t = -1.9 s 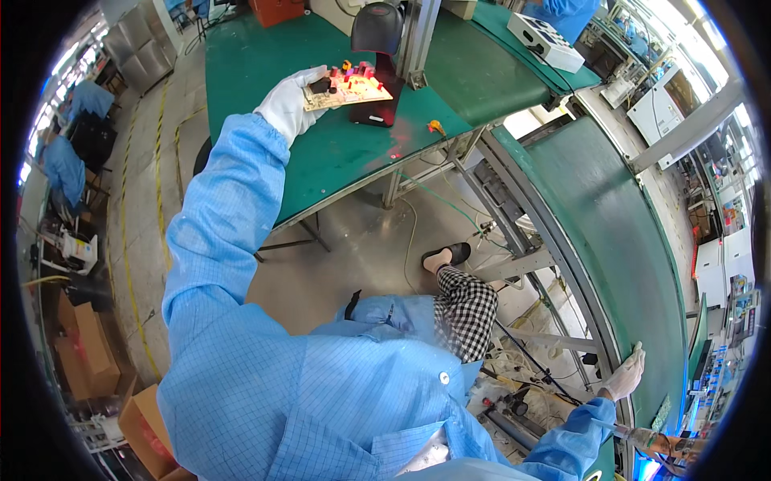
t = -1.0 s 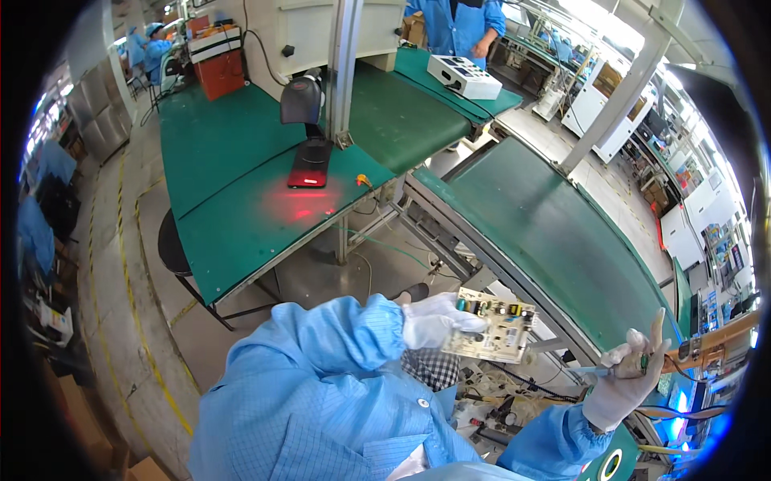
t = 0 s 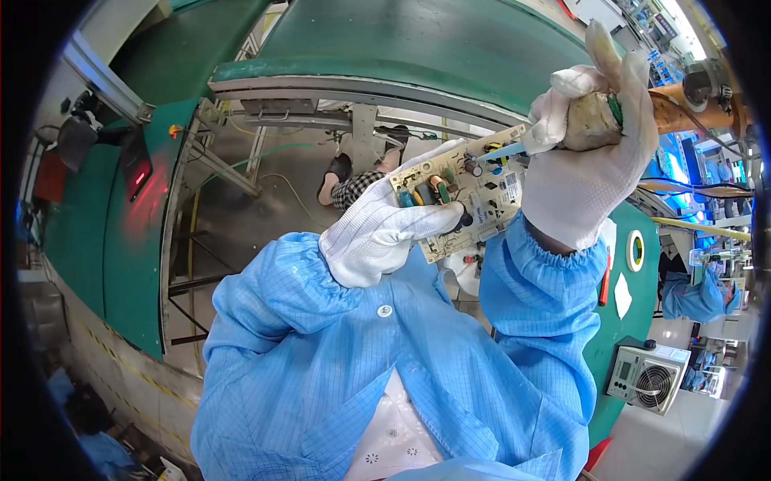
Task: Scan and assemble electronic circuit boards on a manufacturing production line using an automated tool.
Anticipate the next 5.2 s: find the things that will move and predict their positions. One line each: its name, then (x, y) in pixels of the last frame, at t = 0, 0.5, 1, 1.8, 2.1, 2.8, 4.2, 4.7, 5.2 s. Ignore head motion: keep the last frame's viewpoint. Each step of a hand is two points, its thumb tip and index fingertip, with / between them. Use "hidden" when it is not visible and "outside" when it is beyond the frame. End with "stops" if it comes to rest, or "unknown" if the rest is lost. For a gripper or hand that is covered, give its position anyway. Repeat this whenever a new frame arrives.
cream and green circuit board: (464, 192) (459, 195) (443, 197) (437, 204) (433, 203) (432, 198) (296, 97) (160, 48) (149, 63)
glue dispenser with blue nozzle: (595, 120) (593, 123) (596, 118) (597, 123) (597, 127) (601, 127) (626, 153) (633, 210) (633, 210)
left hand: (460, 213)/(462, 160) (455, 216)/(455, 160) (411, 230)/(445, 211) (402, 250)/(414, 187) (380, 256)/(405, 200) (393, 220)/(398, 185) (279, 115)/(291, 88) (178, 52)/(161, 48) (303, 23)/(292, 5)
right hand: (595, 83)/(596, 33) (562, 88)/(602, 47) (589, 87)/(622, 50) (622, 97)/(626, 60) (635, 103)/(624, 66) (593, 99)/(619, 59) (670, 148)/(632, 87) (617, 124)/(603, 123) (599, 111)/(585, 115)

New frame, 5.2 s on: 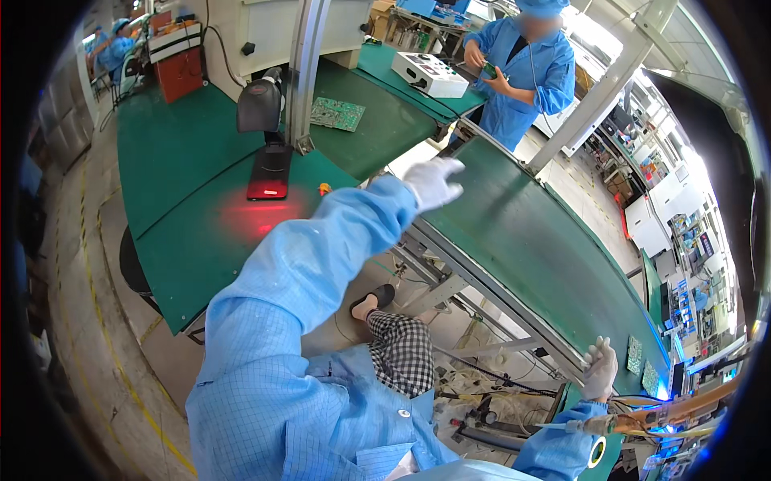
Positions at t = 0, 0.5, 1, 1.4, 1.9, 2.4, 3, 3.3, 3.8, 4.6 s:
cream and green circuit board: (634, 355) (634, 355) (634, 355) (634, 355) (631, 344) (630, 313) (598, 281) (581, 296) (529, 280) (246, 195)
left hand: (463, 191)/(461, 168) (492, 238)/(493, 203) (485, 239)/(489, 207) (481, 237)/(488, 206) (480, 233)/(490, 207) (489, 231)/(498, 205) (591, 338)/(591, 317) (575, 307)/(578, 312) (509, 289)/(523, 273) (229, 188)/(245, 179)
right hand: (612, 341)/(601, 342) (606, 346)/(615, 345) (617, 353)/(638, 355) (616, 349)/(635, 353) (626, 347)/(630, 350) (649, 326)/(653, 326) (621, 317)/(615, 302) (577, 335)/(577, 316) (575, 336)/(577, 336) (581, 340)/(590, 334)

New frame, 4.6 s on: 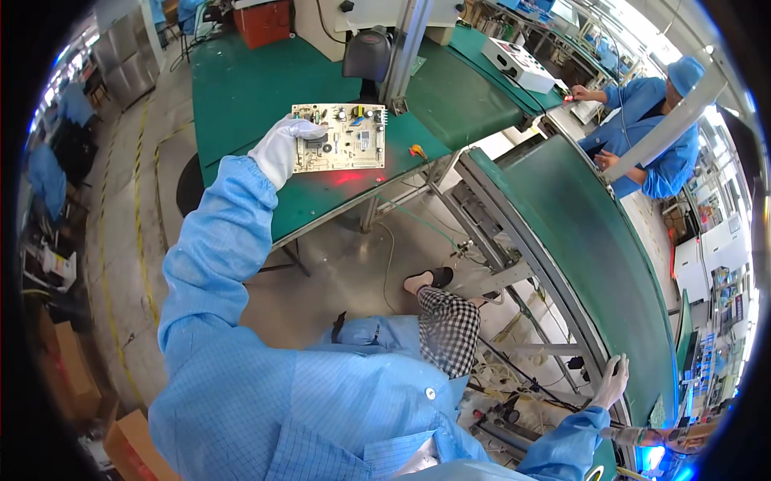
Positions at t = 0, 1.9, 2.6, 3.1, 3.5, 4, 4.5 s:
cream and green circuit board: (339, 137) (365, 166) (545, 342) (560, 369) (558, 372) (548, 371) (550, 374)
glue dispenser with blue nozzle: (629, 437) (629, 437) (635, 383) (642, 372) stops
left hand: (321, 129)/(337, 124) (352, 155)/(370, 148) (533, 346)/(550, 325) (553, 381)/(562, 360) (547, 387)/(559, 366) (532, 377)/(542, 364) (536, 373)/(547, 358)
right hand: (615, 359)/(623, 356) (674, 434)/(686, 392) (674, 371)/(672, 340) (665, 375)/(685, 347) (661, 367)/(673, 341) (665, 370)/(680, 346) (666, 369)/(678, 346)

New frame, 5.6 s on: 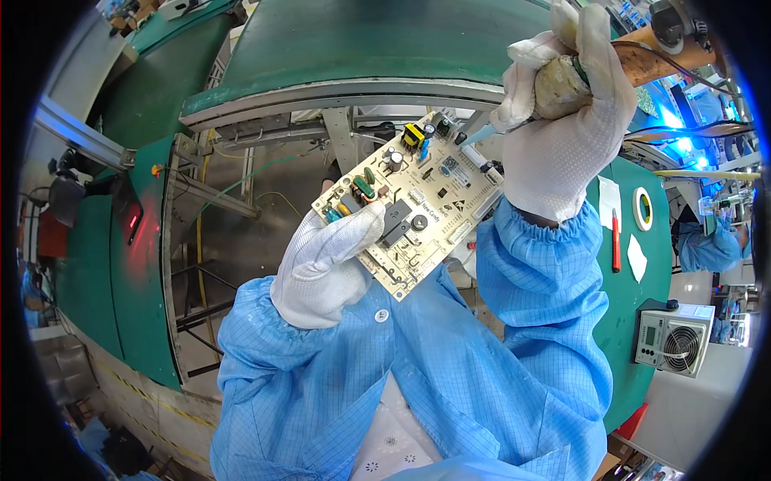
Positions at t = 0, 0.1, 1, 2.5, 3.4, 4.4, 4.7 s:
cream and green circuit board: (410, 206) (410, 206) (395, 195) (144, 106) (124, 121) stops
cream and green circuit board: (696, 54) (696, 54) (696, 54) (696, 54) (696, 54) (592, 39) (594, 37)
glue dispenser with blue nozzle: (563, 85) (565, 85) (574, 99) (636, 168) stops
left hand: (372, 217)/(394, 183) (373, 221)/(393, 188) (335, 192)/(377, 170) (142, 87)/(129, 95) (319, 52)/(308, 29) (329, 53)/(312, 39) (327, 53)/(311, 40)
right hand: (580, 64)/(574, 8) (577, 65)/(573, 7) (586, 84)/(613, 30) (545, 91)/(553, 98) (580, 79)/(590, 77) (612, 87)/(631, 99) (617, 84)/(624, 95)

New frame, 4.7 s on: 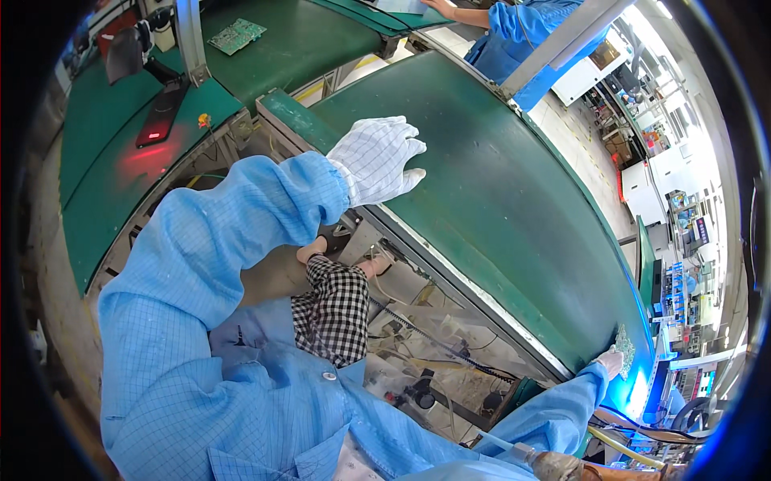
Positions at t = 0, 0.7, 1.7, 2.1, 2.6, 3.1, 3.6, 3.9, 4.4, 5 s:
cream and green circuit board: (623, 349) (619, 349) (581, 244) (494, 288) (129, 191) (98, 150) (105, 141) (107, 138) (104, 125) (122, 224)
glue dispenser with blue nozzle: (558, 468) (558, 468) (558, 468) (558, 468) (558, 468) (558, 468) (558, 468) (558, 468) (558, 468) (579, 437)
left hand: (418, 173)/(417, 145) (418, 173)/(419, 150) (502, 283)/(515, 229) (517, 289)/(527, 302) (191, 175)/(218, 150) (105, 145)/(121, 132) (112, 132)/(124, 124) (111, 130)/(123, 124) (106, 109)/(116, 106) (173, 194)/(201, 181)
right hand: (614, 345)/(612, 356) (607, 349)/(614, 352) (601, 299)/(593, 281) (521, 332)/(507, 338) (550, 342)/(563, 331) stops

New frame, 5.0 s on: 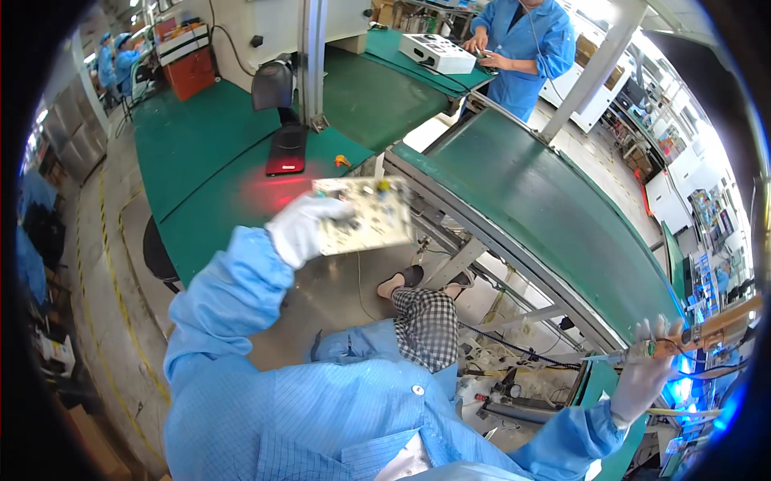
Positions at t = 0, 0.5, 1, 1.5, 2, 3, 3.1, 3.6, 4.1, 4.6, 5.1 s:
cream and green circuit board: (361, 214) (518, 318) (528, 345) (524, 344) (513, 339) (505, 338) (505, 338) (511, 334) (505, 326) (501, 329) (475, 273)
glue dispenser with blue nozzle: (644, 354) (628, 310) (625, 324) (618, 319) (625, 316) (623, 318) (623, 317) (622, 319) (618, 319) (616, 318) (632, 305)
left hand: (350, 210)/(363, 204) (503, 322)/(515, 313) (520, 364)/(532, 338) (518, 357)/(527, 332) (482, 361)/(513, 339) (476, 349)/(490, 315) (476, 348)/(490, 316) (494, 331)/(506, 320) (490, 307)/(502, 310) (483, 308)/(497, 311) (458, 279)/(471, 267)
right hand: (677, 354)/(676, 317) (656, 298)/(645, 260) (648, 312)/(650, 277) (626, 304)/(659, 285) (618, 296)/(662, 284) (628, 301)/(654, 282) (629, 301)/(653, 282) (626, 303)/(670, 294) (627, 306)/(671, 298) (630, 306)/(670, 296) (678, 332)/(662, 289)

